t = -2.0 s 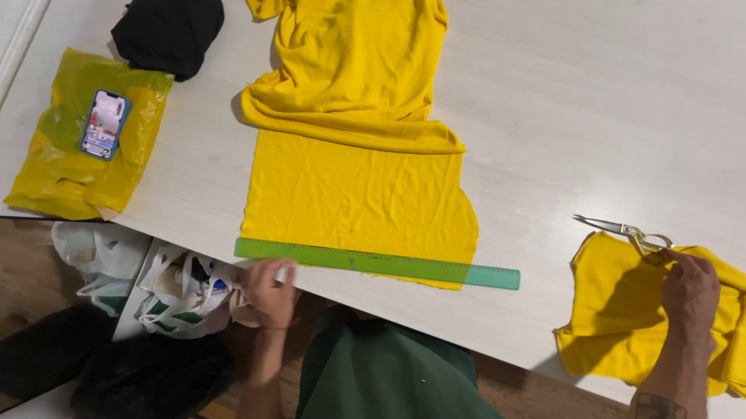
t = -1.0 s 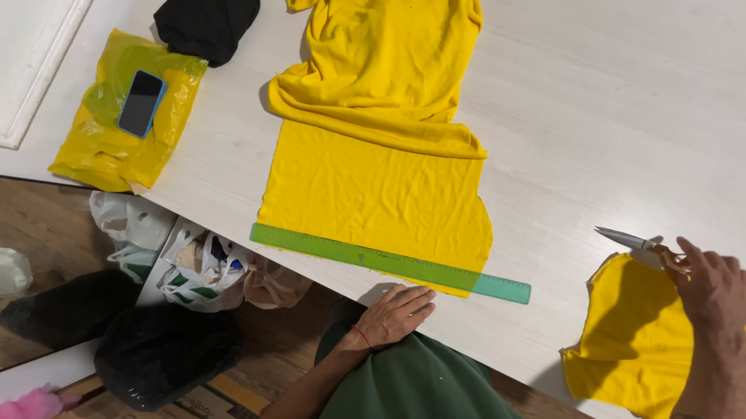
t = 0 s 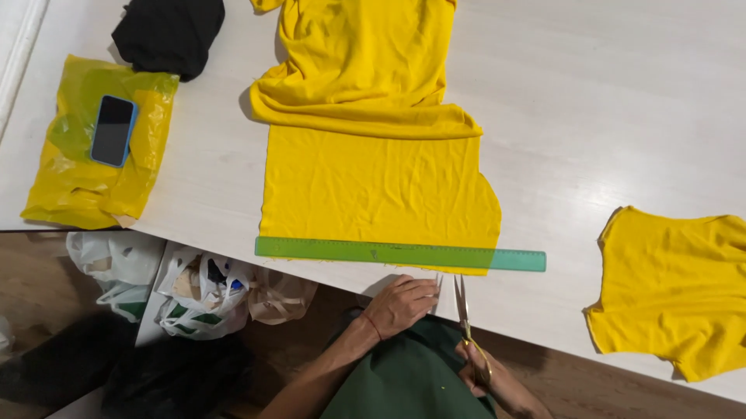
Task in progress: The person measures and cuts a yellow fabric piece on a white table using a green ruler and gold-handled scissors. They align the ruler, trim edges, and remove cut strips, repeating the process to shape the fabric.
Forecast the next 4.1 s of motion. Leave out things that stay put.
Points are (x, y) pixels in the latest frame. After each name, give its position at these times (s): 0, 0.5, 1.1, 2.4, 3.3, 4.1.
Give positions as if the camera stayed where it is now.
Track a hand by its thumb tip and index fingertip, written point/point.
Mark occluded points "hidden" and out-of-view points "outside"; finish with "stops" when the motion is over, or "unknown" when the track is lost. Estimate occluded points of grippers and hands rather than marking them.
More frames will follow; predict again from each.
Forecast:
green transparent ruler: (399, 254) (399, 254) (399, 254) (402, 253) (262, 151) (273, 155)
left hand: (431, 308)/(439, 297) (427, 308)/(433, 304) (443, 278)/(446, 274) (405, 263)/(413, 247) (263, 151)/(268, 137) (454, 271)/(454, 266)
right hand: (463, 340)/(462, 362) (451, 337)/(455, 354) (453, 335)/(459, 351) (447, 334)/(455, 349) stops

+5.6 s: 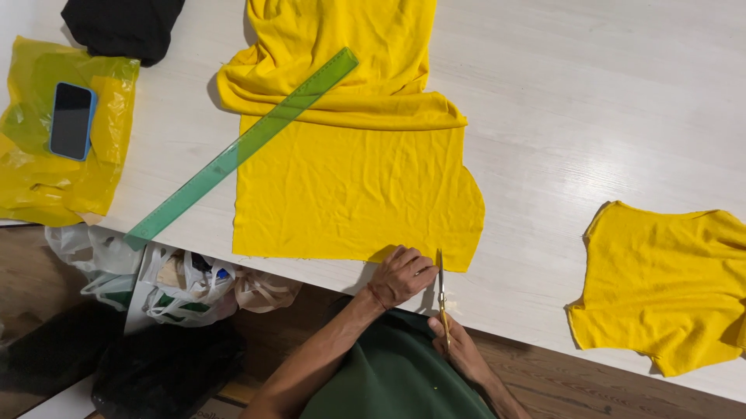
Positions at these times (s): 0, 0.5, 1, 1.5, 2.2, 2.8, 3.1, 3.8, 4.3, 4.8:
gold-handled scissors: (442, 298) (443, 288) (444, 285) (448, 283) (446, 278) (445, 266) (445, 260) (447, 246) (447, 230) (447, 224)
left hand: (435, 263)/(432, 270) (434, 265)/(433, 268) (434, 266)/(432, 267) (437, 281)/(435, 269) (433, 284)/(439, 271) (436, 287)/(440, 271) (429, 286)/(439, 270) (425, 287)/(428, 280) (427, 285)/(420, 284) (431, 283)/(430, 280)
right hand: (430, 318)/(439, 332) (432, 306)/(439, 322) (430, 302)/(440, 317) (435, 298)/(436, 314) (433, 292)/(435, 307) (432, 279)/(430, 294) (433, 274)/(430, 288) (436, 261)/(430, 278) (439, 247)/(436, 268) (434, 239)/(437, 257)

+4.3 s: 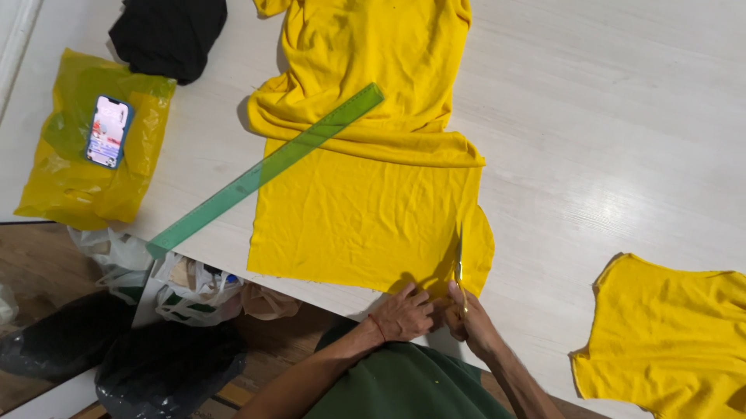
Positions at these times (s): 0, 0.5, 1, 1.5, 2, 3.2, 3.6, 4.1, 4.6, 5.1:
gold-handled scissors: (459, 271) (459, 265) (462, 249) (462, 237) (463, 221) (567, 208) (506, 248) (490, 282) (525, 233) (524, 241)
curved yellow fabric scrap: hidden hidden hidden hidden (480, 245) (545, 251) (562, 241) stops
left hand: (434, 321)/(427, 318) (439, 320)/(437, 317) (443, 322)/(437, 315) (444, 319)/(440, 312) (438, 322)/(447, 309) (441, 320)/(448, 313) (438, 333)/(429, 337) (404, 337)/(405, 310) (341, 309)/(339, 301) (254, 279)/(255, 271)
right hand: (450, 288)/(445, 308) (446, 279)/(446, 296) (452, 261)/(453, 282) (451, 247)/(451, 267) (460, 226)/(444, 247) (549, 215)/(530, 223) (515, 267)/(501, 280) (498, 310)/(501, 317) (521, 268)/(538, 253) (508, 291)/(514, 276)

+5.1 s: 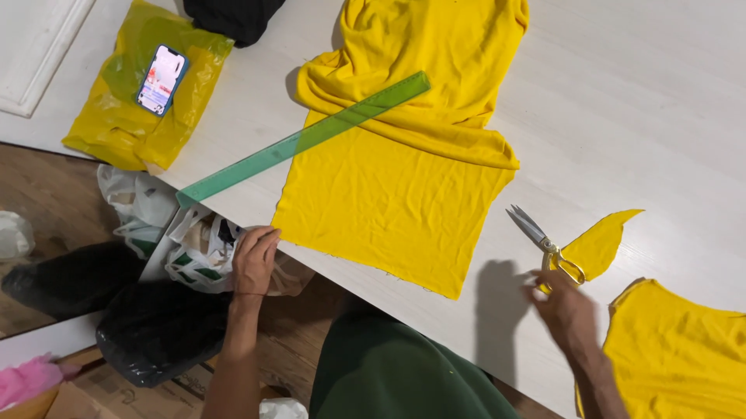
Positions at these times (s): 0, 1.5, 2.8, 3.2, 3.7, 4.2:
rectangular yellow fabric panel: (388, 203) (377, 187) stops
left hand: (275, 239)/(278, 231) (275, 195)/(275, 189) (324, 220)/(317, 213) (311, 221)/(306, 217) (303, 217)/(303, 211) (277, 213)/(281, 196)
right hand: (522, 292)/(530, 278) (463, 263)/(470, 258) (403, 251)/(416, 247) (418, 266)/(432, 268) (429, 268)/(439, 264) (453, 282)/(462, 264)

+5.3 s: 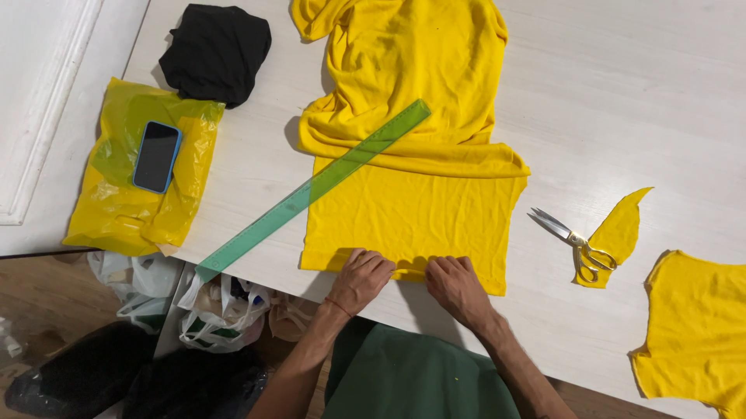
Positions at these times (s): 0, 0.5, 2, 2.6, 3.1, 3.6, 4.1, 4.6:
left hand: (396, 272)/(392, 269) (400, 268)/(399, 260) (314, 264)/(305, 260) (305, 264)/(293, 248) (383, 291)/(388, 267) (385, 307)/(387, 273) (385, 310)/(384, 269) (351, 299)/(342, 260)
right hand: (424, 281)/(425, 277) (423, 277)/(431, 275) (491, 283)/(503, 285) (492, 279)/(511, 274) (412, 307)/(408, 277) (409, 312)/(399, 280) (429, 322)/(432, 282) (457, 333)/(467, 287)

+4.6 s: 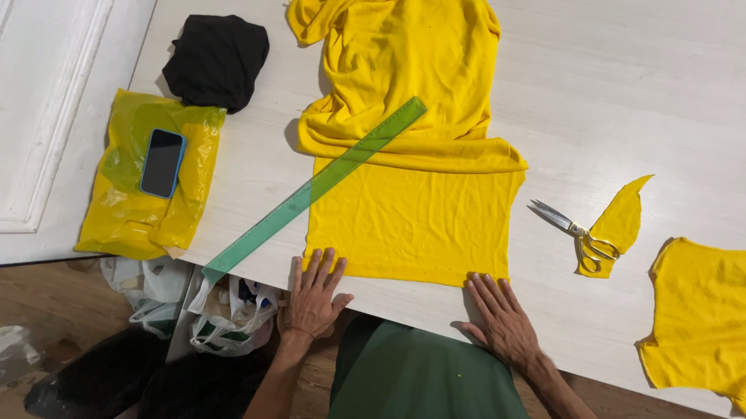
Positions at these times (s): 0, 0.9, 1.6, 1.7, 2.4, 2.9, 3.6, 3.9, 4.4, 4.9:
gold-handled scissors: (577, 230) (577, 230) (575, 233) (577, 235) (577, 233) (582, 254) (586, 286) (575, 273) (559, 279) (560, 277)
left hand: (353, 296)/(343, 258) (308, 260)/(302, 255) (293, 260)/(291, 256) (290, 261)/(288, 256) (305, 265)/(300, 262) (319, 273)/(313, 267) (491, 317)/(499, 314) (506, 297)/(508, 298) (513, 285)/(501, 279) (497, 271)/(499, 274)
right hand: (458, 328)/(467, 282) (500, 301)/(505, 272) (586, 254)/(594, 240) (588, 255)/(598, 240) (588, 263)/(605, 236) (572, 280)/(570, 282) (595, 293)/(632, 316) (601, 283)/(607, 288) (578, 273)/(590, 281) (575, 266)/(592, 274)

